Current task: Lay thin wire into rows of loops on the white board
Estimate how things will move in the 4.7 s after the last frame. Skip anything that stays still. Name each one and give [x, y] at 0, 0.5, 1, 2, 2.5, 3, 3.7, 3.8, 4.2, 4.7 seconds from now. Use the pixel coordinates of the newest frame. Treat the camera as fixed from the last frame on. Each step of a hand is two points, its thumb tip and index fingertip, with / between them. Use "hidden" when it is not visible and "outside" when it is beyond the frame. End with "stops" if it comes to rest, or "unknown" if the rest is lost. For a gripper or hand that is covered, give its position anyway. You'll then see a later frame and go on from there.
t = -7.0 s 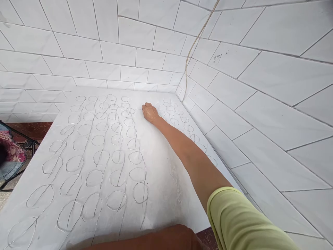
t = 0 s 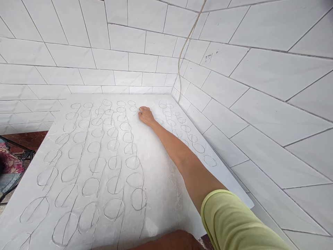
thin wire loop: hidden hidden hidden [151, 125] [144, 121] [141, 121] [136, 116] stops
right hand: [140, 112]/[138, 113] [137, 112]/[137, 110] [149, 107]/[145, 105] [155, 126]/[155, 126] [149, 112]/[145, 115] [146, 118]/[145, 121] [142, 114]/[140, 116] [143, 113]/[142, 116] [176, 119]/[171, 119] [186, 138]/[178, 132]

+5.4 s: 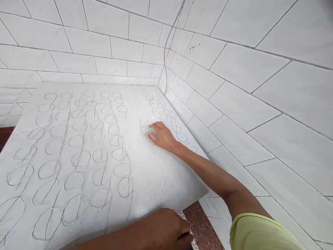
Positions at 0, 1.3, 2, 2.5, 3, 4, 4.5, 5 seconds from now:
thin wire loop: [146, 130] [123, 123] [123, 117] stops
thin wire loop: hidden hidden hidden hidden [151, 114] [148, 123] [144, 129] [142, 131]
right hand: [149, 134]/[147, 126] [137, 126]/[137, 130] [131, 123]/[131, 125] [155, 112]/[153, 115] [156, 117]/[152, 118] [153, 120]/[152, 122] [147, 124]/[147, 126] [147, 128]/[147, 130]

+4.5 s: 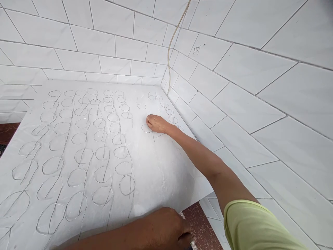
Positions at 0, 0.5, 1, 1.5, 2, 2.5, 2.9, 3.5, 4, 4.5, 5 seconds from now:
thin wire loop: [142, 106] [142, 106] [142, 106] [142, 106] [141, 107] [153, 117] [154, 124] [152, 124] [148, 121] [135, 139] [134, 137]
thin wire loop: [147, 128] [144, 130] [132, 124] stops
left hand: [191, 242]/[179, 238] [192, 242]/[179, 240] [191, 243]/[178, 240] [191, 242]/[178, 240] [191, 242]/[178, 238] [188, 240]/[178, 237] [190, 240]/[179, 237] [190, 239]/[179, 238] [191, 242]/[179, 242] [192, 243]/[181, 244] [192, 242]/[182, 244]
right hand: [150, 123]/[149, 126] [149, 127]/[150, 129] [139, 125]/[141, 122] [136, 124]/[137, 122] [144, 111]/[140, 108] [153, 121]/[154, 124] [155, 124]/[154, 121] [160, 120]/[158, 123] [154, 131]/[153, 133] [147, 140]/[145, 143] [143, 139]/[144, 143]

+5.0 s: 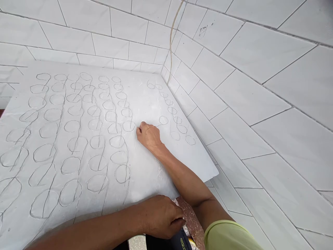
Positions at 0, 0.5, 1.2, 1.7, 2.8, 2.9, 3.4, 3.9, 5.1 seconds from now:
thin wire loop: [163, 120] [163, 120] [163, 120] [161, 122] [134, 137] stops
thin wire loop: [175, 135] [175, 135] [175, 135] [175, 135] [175, 135] [175, 135] [175, 135] [175, 134] [156, 148]
right hand: [140, 129]/[141, 133] [137, 129]/[140, 136] [175, 115]/[172, 117] [169, 122]/[166, 124] [141, 132]/[141, 136] [141, 132]/[140, 136] [166, 120]/[164, 125] [182, 137]/[180, 138] [158, 143]/[156, 147]

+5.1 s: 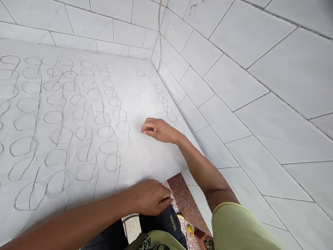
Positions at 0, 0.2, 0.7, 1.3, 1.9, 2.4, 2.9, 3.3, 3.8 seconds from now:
thin wire loop: [145, 137] [134, 141] [130, 142] stops
thin wire loop: [180, 128] [180, 128] [180, 128] [181, 127] [173, 138] [167, 142] [147, 162] [143, 162] [138, 162]
left hand: [170, 202]/[160, 203] [170, 202]/[161, 203] [170, 203]/[161, 203] [170, 198]/[161, 201] [171, 199]/[161, 202] [171, 200]/[162, 204] [158, 206]/[160, 209] stops
right hand: [146, 132]/[144, 136] [132, 136]/[132, 141] [137, 125]/[133, 130] [190, 131]/[187, 131] [178, 134]/[174, 136] [171, 143]/[173, 144] [149, 157]/[147, 158] [152, 161]/[155, 164] [147, 157]/[149, 163]

